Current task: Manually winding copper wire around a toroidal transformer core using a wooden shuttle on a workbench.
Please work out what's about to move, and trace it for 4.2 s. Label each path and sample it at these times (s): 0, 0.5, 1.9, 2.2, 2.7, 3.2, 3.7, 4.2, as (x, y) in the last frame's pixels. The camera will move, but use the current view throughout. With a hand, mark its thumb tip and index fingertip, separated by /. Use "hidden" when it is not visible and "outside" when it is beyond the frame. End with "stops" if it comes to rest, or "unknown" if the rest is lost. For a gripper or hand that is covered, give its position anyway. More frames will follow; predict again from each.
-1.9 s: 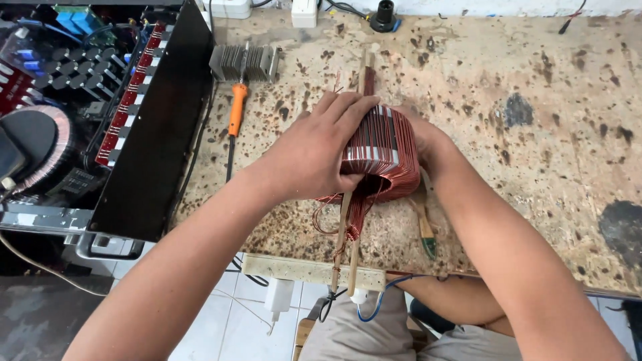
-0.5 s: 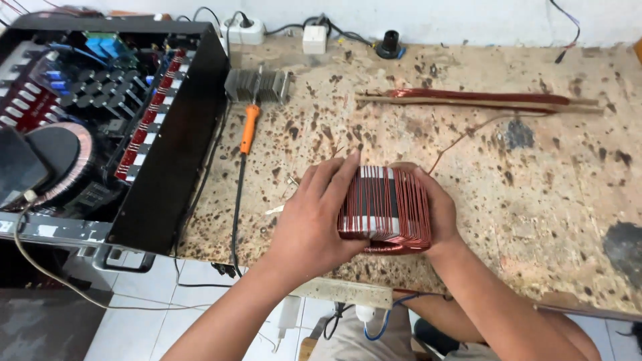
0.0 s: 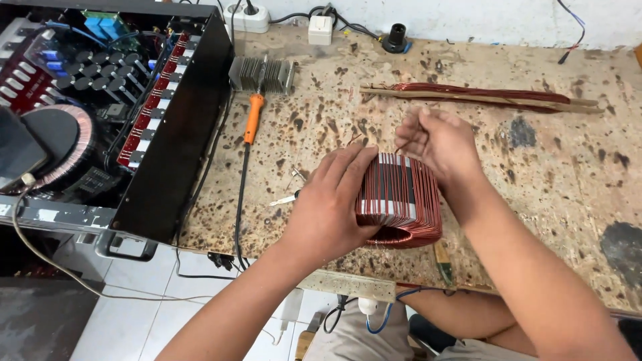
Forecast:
copper-wound toroidal transformer core: (391, 201) (405, 198) (383, 273) (380, 272) (381, 249) (380, 230) (380, 223) (389, 198)
left hand: (376, 225)/(372, 146) (396, 234)/(398, 152) (391, 306)/(398, 301) (386, 305)/(393, 299) (383, 272)/(369, 226) (369, 236)/(364, 196) (371, 225)/(365, 180) (389, 227)/(354, 141)
right hand: (425, 113)/(415, 116) (384, 80)/(371, 80) (405, 246)/(404, 221) (414, 251)/(403, 232) (415, 206)/(399, 204) (394, 177)/(389, 174) (404, 171)/(393, 168) (410, 140)/(398, 136)

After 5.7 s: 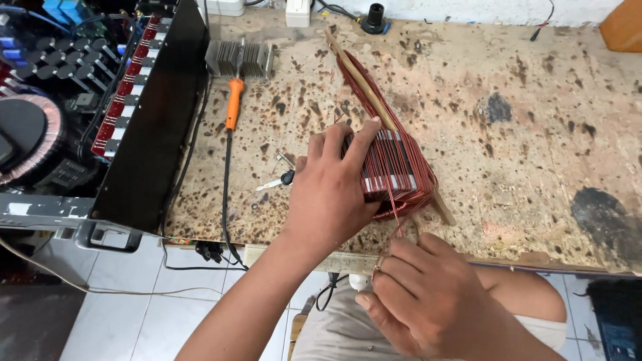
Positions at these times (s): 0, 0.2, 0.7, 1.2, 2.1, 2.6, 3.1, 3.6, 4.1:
wooden shuttle loaded with copper wire: (386, 120) (386, 120) (386, 120) (386, 120) (386, 120) (386, 120) (386, 120) (386, 120) (551, 115)
wooden paintbrush with green handle tip: (417, 227) (417, 227) (417, 227) (417, 227) (417, 227) (433, 240) (475, 283) (549, 242) (549, 242)
left hand: (383, 199)/(372, 121) (382, 199)/(377, 122) (375, 209)/(379, 119) (394, 205)/(380, 126) (390, 204)/(381, 126) (392, 204)/(381, 126) (389, 205)/(377, 126) (388, 207)/(378, 126) (379, 207)/(366, 126)
right hand: (359, 289)/(390, 296) (358, 286)/(379, 294) (381, 254)/(370, 264) (363, 241)/(351, 244) (374, 229)/(367, 221) (435, 243)/(437, 234) (483, 300)/(487, 283) (450, 173)/(456, 156) (530, 147)/(529, 145)

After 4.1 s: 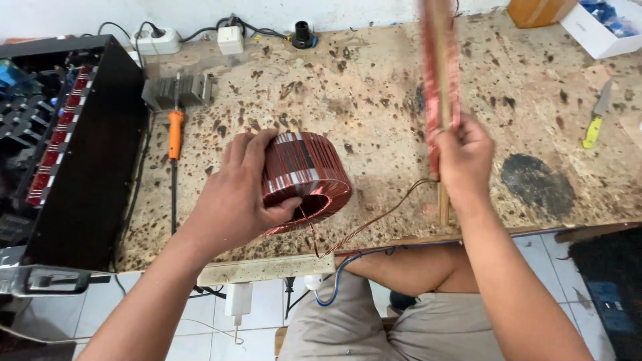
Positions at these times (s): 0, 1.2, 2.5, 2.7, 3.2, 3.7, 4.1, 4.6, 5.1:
copper-wound toroidal transformer core: (303, 179) (292, 178) (293, 171) (293, 174) (292, 171) (303, 170) (306, 166) (307, 165) (313, 166)
wooden shuttle loaded with copper wire: (440, 95) (482, 127) stops
left hand: (298, 205)/(273, 133) (289, 209)/(255, 139) (291, 205)/(256, 137) (290, 205)/(256, 137) (292, 204)/(261, 135) (303, 201)/(276, 131) (304, 199)/(280, 129) (303, 200)/(281, 128) (318, 192)/(290, 121)
right hand: (433, 127)/(432, 125) (424, 200)/(417, 180) (319, 224)/(311, 220) (313, 233)/(320, 237) (299, 229)/(297, 217) (318, 226)/(314, 209) (310, 209)/(297, 205) (311, 208)/(302, 211) (310, 210)/(305, 220)

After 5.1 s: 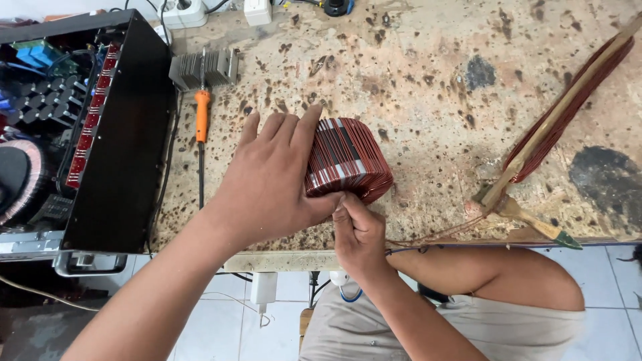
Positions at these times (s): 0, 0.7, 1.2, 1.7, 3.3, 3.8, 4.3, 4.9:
copper-wound toroidal transformer core: (342, 163) (344, 158) (342, 165) (340, 172) (315, 182) (329, 173) (324, 169) (316, 168)
wooden shuttle loaded with copper wire: (565, 114) (565, 114) (565, 114) (623, 118) hidden (342, 249) (316, 116) (430, 55)
left hand: (346, 193)/(318, 111) (351, 197)/(318, 115) (341, 198)/(313, 116) (339, 199)/(310, 117) (315, 206)/(276, 129) (329, 207)/(315, 113) (310, 208)/(298, 119) (307, 210)/(289, 121)
right hand: (338, 207)/(332, 217) (338, 206)/(323, 203) (458, 227)/(462, 210) (595, 146)/(594, 128) unknown

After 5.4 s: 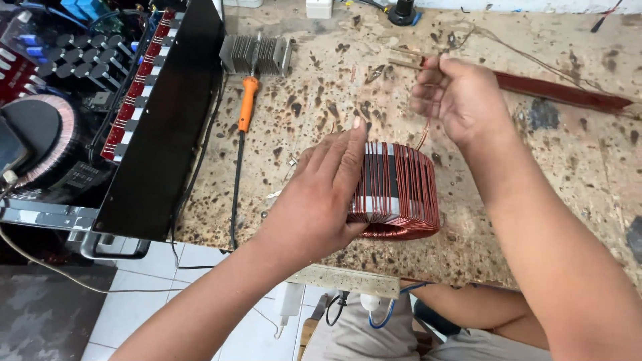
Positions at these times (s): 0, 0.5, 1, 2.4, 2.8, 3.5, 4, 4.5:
copper-wound toroidal transformer core: (388, 191) (386, 186) (382, 180) (381, 273) (378, 265) (386, 192) (386, 178) (390, 188)
left hand: (370, 228)/(363, 127) (376, 231)/(361, 125) (377, 225)/(364, 143) (369, 360)/(382, 320) (399, 335)/(389, 325) (385, 218)/(337, 131) (365, 201)/(345, 114) (381, 220)/(363, 131)
right hand: (436, 68)/(420, 75) (406, 80)/(396, 78) (354, 44)/(354, 52) (413, 243)/(406, 228) (409, 243)/(407, 226) (384, 142)/(373, 144) (398, 277)/(377, 261) (402, 340)/(383, 331)

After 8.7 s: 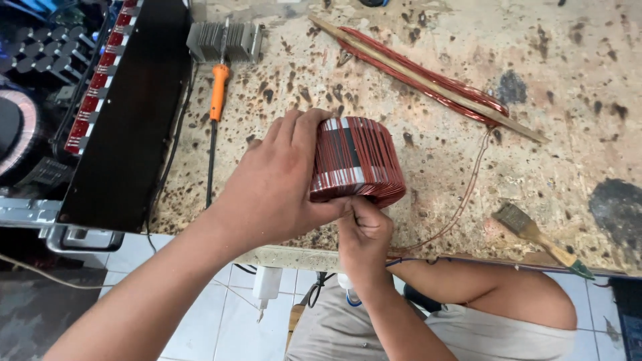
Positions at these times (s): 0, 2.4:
copper-wound toroidal transformer core: (351, 163) (317, 156)
left hand: (347, 203)/(325, 118) (317, 143)/(282, 88)

